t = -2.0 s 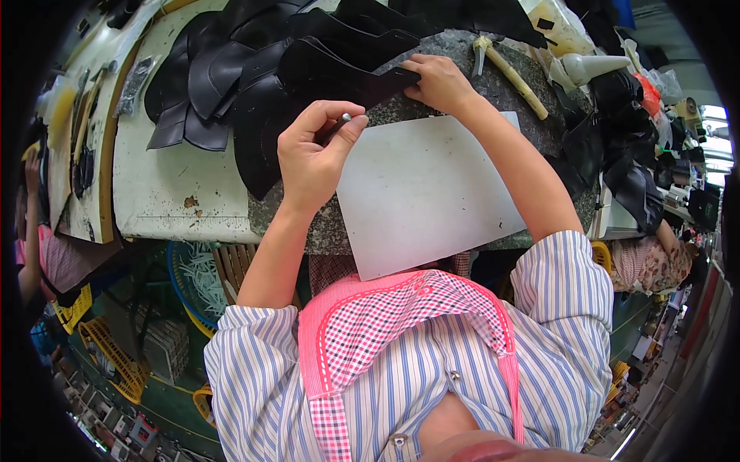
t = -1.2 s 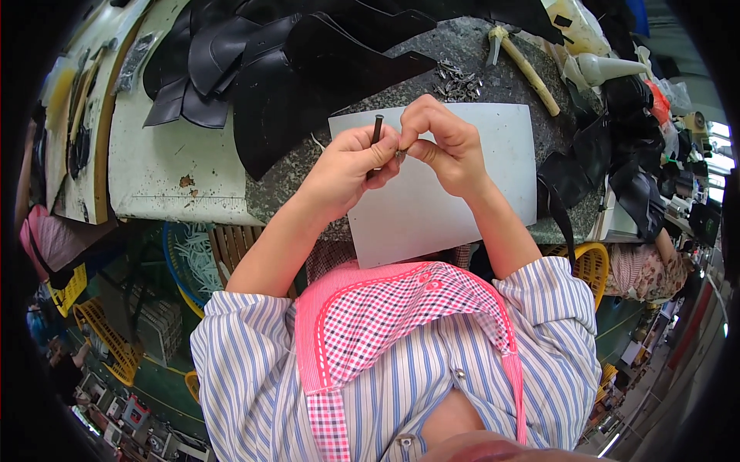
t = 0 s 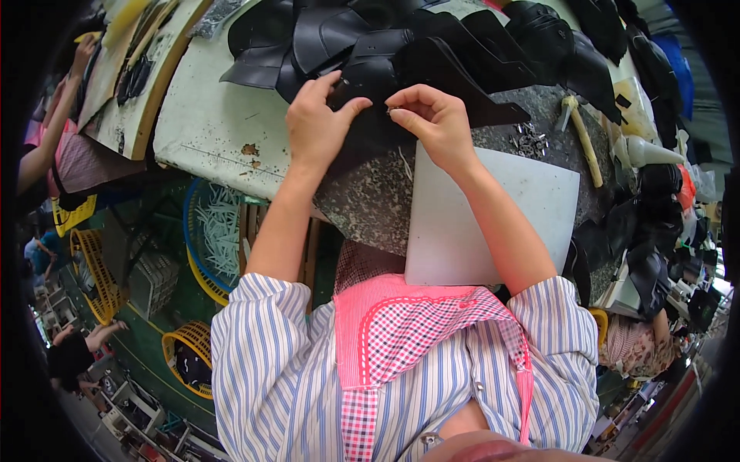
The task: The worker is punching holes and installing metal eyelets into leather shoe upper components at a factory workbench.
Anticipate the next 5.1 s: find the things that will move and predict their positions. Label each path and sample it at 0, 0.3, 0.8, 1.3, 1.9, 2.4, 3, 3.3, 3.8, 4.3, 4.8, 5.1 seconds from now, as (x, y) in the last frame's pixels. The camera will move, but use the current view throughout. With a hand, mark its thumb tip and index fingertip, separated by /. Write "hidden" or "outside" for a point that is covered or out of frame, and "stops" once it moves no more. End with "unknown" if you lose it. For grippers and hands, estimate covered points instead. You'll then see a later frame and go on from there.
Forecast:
metal punch rod: (401, 142) (374, 126) (334, 104) (353, 102) (395, 164) (399, 173) (415, 57) (446, 77) (436, 119) (461, 129) (444, 142) (471, 149)
black leather shoe upper: (399, 102) (397, 96) (398, 97) (408, 94) (423, 117) (464, 127) (572, 84) (570, 62) (569, 73) stops
small metal eyelet fitting: (387, 109) (374, 100) (377, 103) (393, 110) hidden hidden hidden hidden hidden hidden hidden hidden
small metal eyelet fitting: hidden hidden hidden hidden hidden hidden hidden hidden hidden hidden (487, 150) (494, 177)
left hand: (369, 102)/(342, 76) (360, 100)/(350, 73) (367, 109)/(364, 95) (395, 116)/(383, 105) (390, 123)/(403, 116) (436, 134)/(439, 137) (472, 59)/(463, 38) (479, 74)/(478, 64) (474, 119)/(473, 110) (495, 138)/(495, 125) (483, 149)/(479, 147) (492, 164)/(487, 175)
right hand: (396, 113)/(396, 106) (382, 103)/(385, 95) (385, 103)/(389, 98) (398, 114)/(406, 109) (431, 128)/(439, 113) (469, 159)/(486, 147) (578, 89)/(603, 94) (577, 57)/(598, 30) (513, 112)/(517, 105) (512, 138)/(511, 129) (495, 161)/(502, 154) (492, 190)/(501, 180)

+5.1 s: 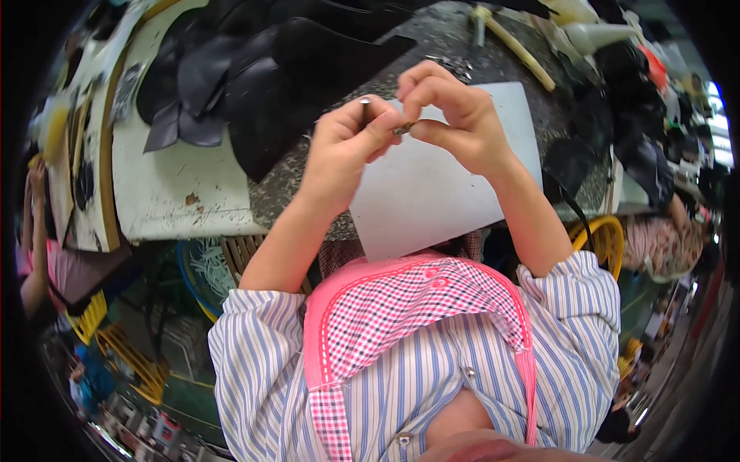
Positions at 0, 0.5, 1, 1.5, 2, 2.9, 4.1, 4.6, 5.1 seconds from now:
metal punch rod: (365, 112) (339, 129) (276, 129) (230, 132) (276, 138) hidden hidden hidden (425, 103)
black leather shoe upper: (301, 81) (301, 81) (301, 81) (290, 96) (303, 81) (372, 110) outside outside outside
black leather shoe upper: hidden hidden hidden hidden (253, 78) (253, 78) (321, 45) (319, 67) (308, 70)
small metal eyelet fitting: (404, 128) (383, 136) (298, 110) (269, 113) (286, 104) hidden hidden hidden hidden
left hand: (394, 117)/(397, 129) (376, 133)/(385, 126) (265, 106)/(232, 89) (263, 125)/(261, 111) (277, 120)/(271, 101) (332, 106)/(316, 84) outside (373, 46)/(334, 20) (431, 81)/(446, 60)
right hand: (408, 143)/(412, 128) (378, 151)/(385, 134) (308, 107)/(305, 100) (277, 112)/(277, 105) (292, 101)/(280, 69) (359, 86)/(375, 53) outside (428, 69)/(428, 54) (443, 61)/(435, 55)

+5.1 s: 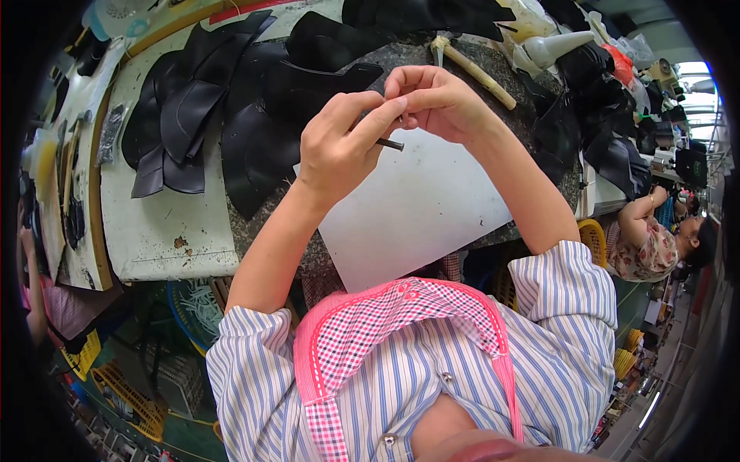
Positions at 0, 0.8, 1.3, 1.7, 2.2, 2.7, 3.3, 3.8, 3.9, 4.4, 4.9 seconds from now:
metal punch rod: (387, 143) (343, 140) (346, 137) (341, 155) (268, 151) (250, 156) (232, 162) (248, 164) (263, 170) (275, 204) (279, 207)
black leather shoe upper: (283, 115) (283, 115) (283, 115) (283, 115) (283, 115) (280, 128) (275, 132) (275, 151) (281, 144) (286, 146) (295, 148)
small metal eyelet fitting: (402, 117) (375, 126) (375, 146) (372, 166) (303, 156) (257, 142) (255, 148) (271, 152) (274, 154) (288, 159) (303, 165)
left hand: (393, 121)/(403, 100) (371, 140)/(364, 126) (367, 137)/(372, 148) (369, 159)/(375, 156) (286, 140)/(288, 137) (255, 156)/(228, 135) (254, 161)/(247, 144) (271, 162)/(262, 147) (264, 164)/(263, 146) (272, 163)/(268, 158) (287, 166)/(278, 159)
right hand: (402, 100)/(395, 95) (389, 122)/(377, 119) (379, 152)/(383, 140) (374, 170)/(380, 154) (305, 154)/(309, 147) (264, 141)/(262, 134) (261, 149)/(263, 142) (290, 144)/(273, 129) (286, 147)/(281, 131) (296, 152)/(298, 135) (306, 160)/(311, 139)

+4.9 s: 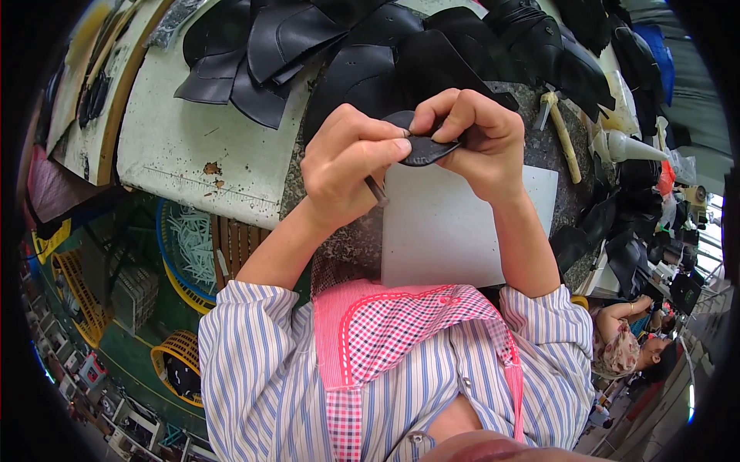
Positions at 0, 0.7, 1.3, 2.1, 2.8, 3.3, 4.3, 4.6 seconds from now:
metal punch rod: (375, 188) (391, 192) (391, 178) (441, 148) (470, 131) (457, 158) (352, 109) (323, 98)
black leather shoe upper: (422, 139) (434, 153) (454, 153) (554, 66) stops
black leather shoe upper: (382, 79) (382, 79) (382, 79) (400, 82) (386, 94) (386, 94) (386, 94) (382, 98)
small metal eyelet fitting: (421, 159) (433, 160) (447, 160) hidden hidden hidden hidden hidden
small metal eyelet fitting: hidden hidden hidden hidden (504, 149) (480, 175) (388, 123) (364, 101)
left hand: (397, 149)/(404, 141) (407, 156)/(410, 145) (431, 152)/(439, 139) (451, 88)/(447, 58) (494, 149)/(493, 142) (485, 161)/(479, 173) (349, 102)/(328, 73) (353, 113)/(347, 90)
right hand: (423, 155)/(443, 140) (436, 164)/(459, 157) (468, 160)/(492, 153) (496, 123)/(506, 118) (506, 157)/(512, 144) (479, 180)/(491, 173) (398, 125)/(401, 117) (370, 107)/(373, 100)

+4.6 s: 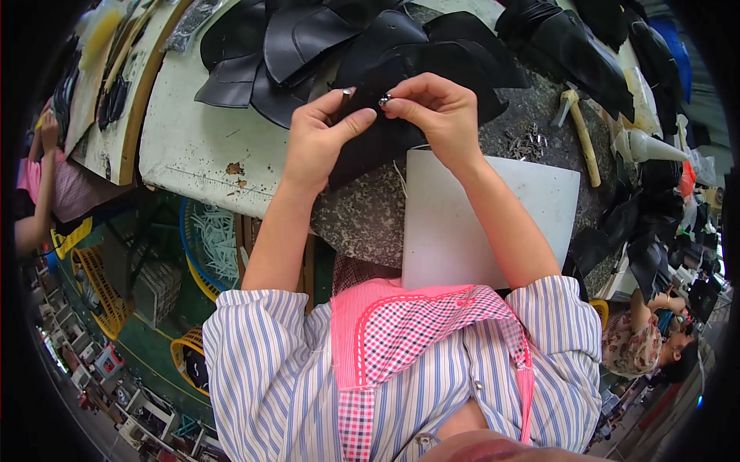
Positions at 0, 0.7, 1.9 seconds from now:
metal punch rod: (343, 99) (350, 114) (401, 159)
black leather shoe upper: (402, 98) (403, 98) (464, 160)
small metal eyelet fitting: (384, 102) (393, 110) (459, 153)
left hand: (373, 113)/(368, 90) (392, 125)/(382, 103) (452, 148)/(444, 137)
right hand: (391, 108)/(393, 100) (398, 113)/(406, 104) (475, 162)/(495, 146)

